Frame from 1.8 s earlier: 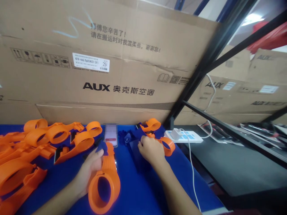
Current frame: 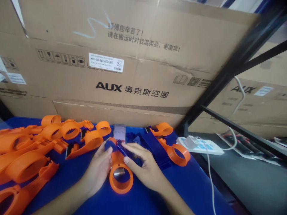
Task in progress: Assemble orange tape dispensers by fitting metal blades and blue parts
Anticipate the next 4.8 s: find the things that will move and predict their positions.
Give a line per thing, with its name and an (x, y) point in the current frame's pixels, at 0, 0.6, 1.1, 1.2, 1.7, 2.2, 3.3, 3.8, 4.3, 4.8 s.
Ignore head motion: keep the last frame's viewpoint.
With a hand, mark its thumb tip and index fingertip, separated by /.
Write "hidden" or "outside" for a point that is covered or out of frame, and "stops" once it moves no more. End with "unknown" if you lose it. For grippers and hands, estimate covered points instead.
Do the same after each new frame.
orange tape dispenser body: (119, 166) (119, 164) (117, 146) (117, 146) (120, 152) (125, 163) (130, 147) (118, 173) (71, 202) (68, 199)
small blue side cap: (110, 146) (107, 150) (108, 153) (108, 153) (109, 156) hidden hidden hidden hidden hidden
long blue plastic cover: (129, 152) (127, 155) (125, 157) (124, 157) (129, 150) (130, 149) hidden hidden hidden hidden
orange tape dispenser body: (25, 165) (25, 165) (25, 165) (25, 165) (25, 165) (25, 165) (25, 165) (27, 168) (28, 170) (30, 172)
left hand: (114, 147)/(112, 142) (111, 150)/(112, 138) (114, 153)/(108, 141) (113, 153)/(107, 142) (106, 144)/(113, 139) (112, 144)/(116, 149) (105, 140)/(101, 123) unknown
right hand: (126, 157)/(121, 143) (123, 163)/(121, 144) (124, 164)/(124, 146) (124, 163)/(124, 146) (130, 156)/(129, 140) (134, 153)/(129, 141) (142, 138)/(134, 138) (130, 150)/(120, 153) (85, 196)/(84, 198) (83, 193)/(86, 201)

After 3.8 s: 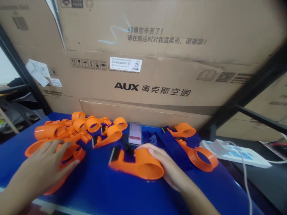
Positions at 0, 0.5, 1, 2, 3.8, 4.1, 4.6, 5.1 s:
orange tape dispenser body: (138, 165) (100, 181) (98, 179) hidden (62, 164) stops
orange tape dispenser body: (68, 150) (69, 152) (70, 153) (87, 129) (153, 157) (149, 156) (126, 149) hidden
orange tape dispenser body: (61, 176) (61, 176) (68, 170) (67, 182) (91, 162) stops
right hand: (149, 146)/(138, 147) (110, 178)/(108, 181) (108, 176)/(110, 184) (72, 190)/(75, 159) (155, 133)/(143, 128) (159, 134)/(147, 131) (151, 147)/(149, 149) (142, 170)/(140, 170)

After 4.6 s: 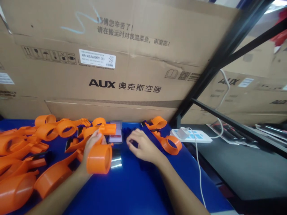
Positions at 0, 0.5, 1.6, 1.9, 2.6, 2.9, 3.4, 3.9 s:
orange tape dispenser body: (100, 150) hidden (102, 150) (102, 150) (101, 151) (102, 158) (110, 163) (111, 161)
metal blade: hidden (114, 164) (115, 163) (116, 161) (116, 157) (127, 134) stops
right hand: (129, 143)/(127, 145) (121, 167)/(120, 167) (123, 161)/(121, 163) (123, 162)/(121, 163) (122, 153)/(123, 154) (131, 132)/(132, 127) (130, 133)/(131, 129) (129, 134)/(129, 131)

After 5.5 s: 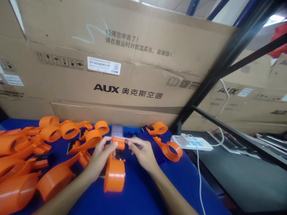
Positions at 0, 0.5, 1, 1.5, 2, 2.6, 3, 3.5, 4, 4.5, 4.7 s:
orange tape dispenser body: (115, 167) (107, 163) (104, 159) (105, 160) (113, 168) (115, 170) (116, 170) (109, 169) (110, 171) (111, 170) (113, 171)
metal blade: (120, 139) (116, 133) (112, 130) (113, 131) hidden hidden hidden hidden hidden hidden hidden
black plastic blade guard: hidden hidden (119, 157) (117, 150) (125, 138) (122, 143) (120, 142) (115, 140) stops
left hand: (116, 142)/(115, 139) (111, 136)/(111, 139) (108, 134)/(106, 139) (109, 134)/(107, 136) (116, 142)/(115, 137) (119, 146)/(117, 140) (116, 143)/(117, 141) (112, 137)/(111, 146) (114, 140)/(113, 145) (113, 138)/(115, 145) (116, 141)/(116, 145)
right hand: (128, 141)/(125, 138) (125, 147)/(122, 147) (120, 160)/(118, 156) (125, 152)/(123, 150) (132, 142)/(129, 138) (127, 147)/(125, 142) (128, 147)/(124, 140) (134, 144)/(135, 139) (133, 142)/(133, 140) (129, 145)/(127, 135) (130, 145)/(126, 139)

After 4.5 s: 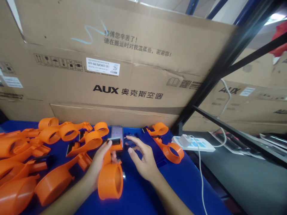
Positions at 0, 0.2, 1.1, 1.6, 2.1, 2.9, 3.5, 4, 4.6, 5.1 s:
orange tape dispenser body: (111, 173) (112, 174) (115, 177) (115, 176) (113, 176) (113, 188) (118, 183) (114, 183) (114, 185) (124, 178)
black plastic blade guard: (115, 142) (115, 143) (115, 146) (113, 145) (112, 144) (119, 152) hidden hidden hidden hidden
small blue side cap: (130, 145) (130, 147) (124, 149) (122, 146) (120, 145) (125, 158) (122, 155) (116, 151) (109, 153) (110, 152)
long blue plastic cover: hidden hidden hidden hidden hidden hidden hidden (156, 150) (150, 145) (132, 149)
left hand: (113, 140)/(115, 147) (115, 143)/(115, 147) (121, 150)/(117, 145) (118, 148)/(115, 148) (117, 148)/(114, 147) (127, 164)/(120, 140) (125, 153)/(126, 144) (118, 147)/(126, 148) (112, 144)/(123, 149) (114, 148)/(122, 146)
right hand: (129, 147)/(127, 137) (130, 147)/(126, 141) (126, 151)/(121, 141) (127, 151)/(123, 149) (127, 152)/(122, 150) (128, 150)/(122, 140) (123, 151)/(125, 144) (132, 141)/(130, 138) (153, 135)/(154, 135) (130, 146)/(137, 149)

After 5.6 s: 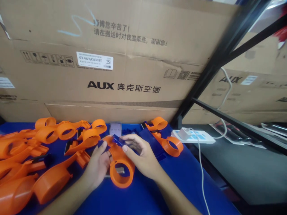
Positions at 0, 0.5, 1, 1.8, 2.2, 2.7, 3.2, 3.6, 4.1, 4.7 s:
orange tape dispenser body: (120, 162) (120, 160) (119, 159) (118, 161) (110, 144) (112, 139) (111, 139) (111, 139) (115, 145) (126, 160)
small blue side cap: (103, 145) (103, 146) (102, 146) (101, 147) hidden hidden hidden hidden hidden (121, 142)
long blue plastic cover: (123, 143) (121, 145) (120, 145) (121, 147) (121, 146) (118, 150) (116, 149) (116, 149) (123, 145) hidden
left hand: (108, 140)/(114, 135) (109, 140)/(108, 132) (107, 139)/(107, 133) (106, 140)/(106, 132) (110, 143)/(104, 128) (109, 144)/(101, 131) (108, 143)/(102, 131) (108, 143)/(102, 130) (101, 138)/(108, 134) (113, 147)/(116, 148)
right hand: (123, 146)/(123, 140) (121, 149)/(121, 144) (119, 150)/(120, 145) (118, 153)/(118, 139) (120, 154)/(121, 135) (121, 155)/(119, 138) (120, 155)/(118, 139) (120, 155)/(118, 138) (121, 153)/(123, 133) (129, 138)/(129, 151)

